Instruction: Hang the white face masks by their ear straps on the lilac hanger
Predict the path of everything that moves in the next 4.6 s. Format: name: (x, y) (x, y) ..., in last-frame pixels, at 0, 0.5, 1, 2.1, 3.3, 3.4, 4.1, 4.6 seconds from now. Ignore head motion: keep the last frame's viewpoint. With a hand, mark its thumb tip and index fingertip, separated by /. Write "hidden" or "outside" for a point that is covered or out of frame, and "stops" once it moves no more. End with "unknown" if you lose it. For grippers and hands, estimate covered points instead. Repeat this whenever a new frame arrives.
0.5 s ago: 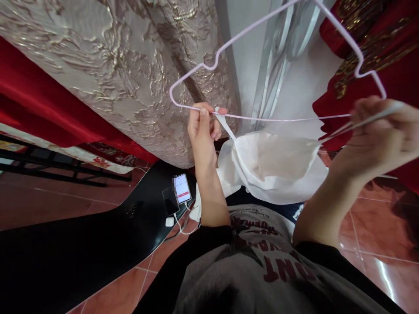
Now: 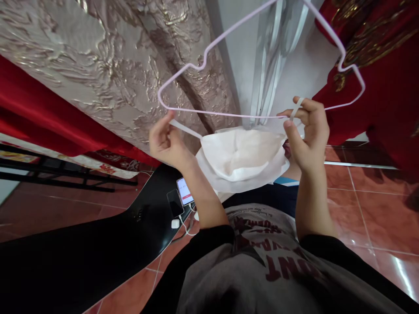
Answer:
lilac clothes hanger: (267, 70) (274, 71) (275, 73) (279, 67) (284, 70) (287, 71) (268, 71) (272, 72)
white mask-like fabric piece with straps: (242, 159) (244, 156) (246, 157) (257, 160) (257, 157) (253, 159) (247, 159) (260, 160)
left hand: (177, 125)/(169, 117) (162, 97)/(135, 87) (171, 80)/(132, 59) (208, 109)/(210, 112) (214, 113)/(221, 120) (218, 116)/(227, 125) (197, 107)/(210, 110) (203, 102)/(214, 118)
right hand: (286, 122)/(293, 103) (287, 125)/(296, 106) (286, 126)/(292, 111) (297, 122)/(295, 108) (265, 129)/(262, 116) (272, 126)/(265, 120) (263, 132)/(258, 120) (316, 116)/(313, 116)

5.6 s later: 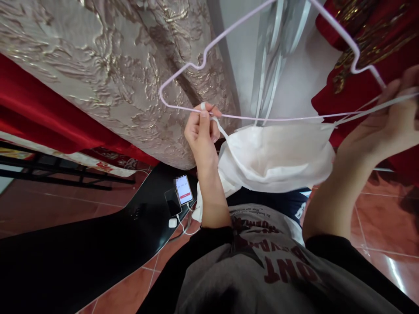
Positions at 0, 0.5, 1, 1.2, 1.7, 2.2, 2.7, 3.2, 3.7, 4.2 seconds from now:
lilac clothes hanger: (276, 70) (288, 68) (289, 71) (292, 70) (293, 71) (290, 69) (276, 69) (276, 69) (280, 70) (287, 71)
white mask-like fabric piece with straps: (276, 159) (272, 163) (247, 158) (242, 157) (254, 162) (255, 158) (269, 158) (265, 158) (259, 161) (255, 160)
left hand: (203, 105)/(210, 108) (214, 106)/(220, 111) (184, 121)/(186, 115) (170, 115)/(167, 110) (203, 77)/(214, 89) (210, 107)/(213, 108) (202, 106)/(205, 112) (197, 103)/(203, 113) (201, 104)/(207, 114) (203, 107)/(219, 126)
right hand: (398, 105)/outside (319, 108)/(303, 97) (302, 113)/(289, 106) (306, 113)/(293, 103) (303, 118)/(289, 116) (292, 122)/(283, 109) (353, 101)/(384, 69) (343, 94)/(347, 75) unknown

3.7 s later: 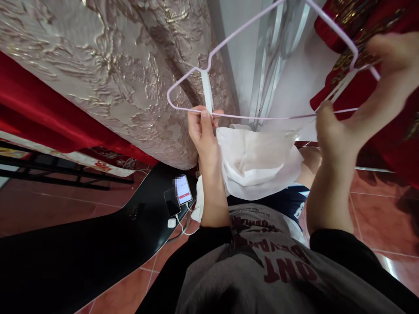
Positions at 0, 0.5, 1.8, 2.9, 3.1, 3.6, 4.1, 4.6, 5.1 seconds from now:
lilac clothes hanger: (280, 72) (287, 73) (273, 69) (271, 72) (273, 71) (277, 70) (281, 70) (283, 73) (286, 74)
white mask-like fabric piece with straps: (259, 161) (255, 160) (257, 160) (256, 162) (254, 163) (274, 158) (248, 159) (246, 161) (253, 163)
left hand: (202, 105)/(208, 114) (205, 108)/(219, 126) (201, 98)/(209, 112) (196, 104)/(207, 112) (194, 102)/(206, 111) (201, 102)/(211, 112) (200, 113)/(202, 115) (194, 101)/(165, 81) (207, 71)/(210, 69)

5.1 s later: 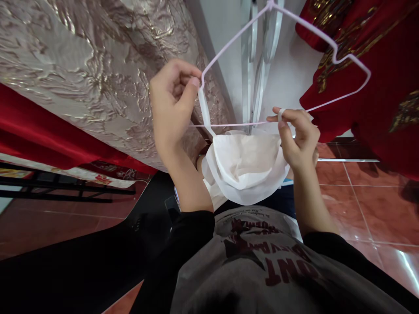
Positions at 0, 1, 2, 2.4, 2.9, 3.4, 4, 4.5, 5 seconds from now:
lilac clothes hanger: (268, 78) (262, 77) (267, 77) (273, 77) (271, 77) (269, 79) (269, 80) (259, 77) (258, 80)
white mask-like fabric piece with straps: (245, 166) (262, 160) (250, 163) (246, 161) (247, 164) (245, 162) (245, 161) (247, 161) (248, 163)
left hand: (193, 82)/(196, 80) (185, 116)/(191, 119) (182, 115)/(192, 119) (198, 119)/(209, 119) (213, 128)/(222, 125) (198, 120)/(202, 112) (142, 105)/(153, 93) (194, 111)/(207, 117) (190, 112)/(202, 119)
right hand: (281, 123)/(273, 117) (344, 91)/(350, 73) (307, 98)/(325, 59) (248, 131)/(243, 121) (250, 132)/(243, 123) (248, 134)/(241, 122) (250, 132)/(244, 124) (278, 120)/(280, 102) (316, 86)/(309, 85)

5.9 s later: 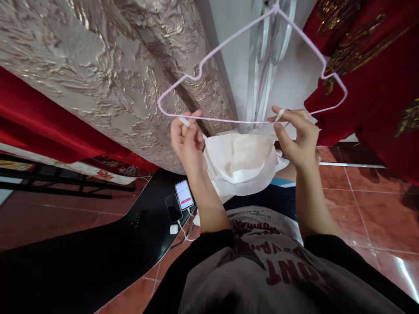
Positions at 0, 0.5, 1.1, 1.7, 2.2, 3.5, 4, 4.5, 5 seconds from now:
lilac clothes hanger: (261, 80) (272, 82) (273, 82) (270, 78) (268, 78) (271, 80) (278, 80) (262, 79) (264, 80)
white mask-like fabric piece with straps: (240, 162) (238, 165) (251, 165) (255, 162) (272, 159) (249, 163) (246, 161) (255, 163) (250, 164)
left hand: (193, 121)/(190, 119) (162, 114)/(160, 98) (207, 84)/(207, 87) (200, 108)/(208, 113) (204, 110)/(213, 116) (220, 123)/(221, 129) (171, 106)/(170, 91) (202, 111)/(214, 122) (200, 112)/(211, 123)
right hand: (276, 123)/(273, 107) (296, 120)/(294, 98) (292, 119)/(283, 102) (284, 119)/(271, 111) (339, 105)/(366, 82) (258, 133)/(252, 123) (265, 131)/(258, 123) (292, 124)/(304, 103) (331, 83)/(324, 84)

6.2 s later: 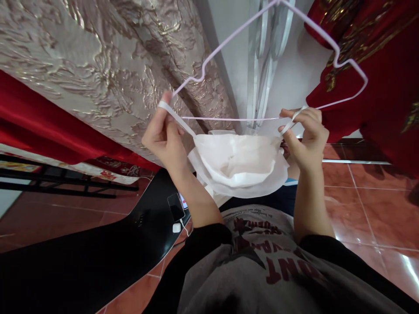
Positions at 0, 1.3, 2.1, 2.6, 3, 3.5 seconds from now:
white mask-like fabric piece with straps: (237, 164) (247, 157) (262, 161) (249, 160) stops
left hand: (171, 115)/(165, 96) (194, 108)/(196, 107) (197, 111)/(198, 117) (201, 114)/(207, 119) (208, 121)/(215, 124) (176, 102)/(201, 99)
right hand: (279, 128)/(280, 115) (273, 128)/(274, 121) (330, 78)/(333, 71) (261, 127)/(256, 117) (259, 130)/(252, 120) (263, 129)/(255, 122)

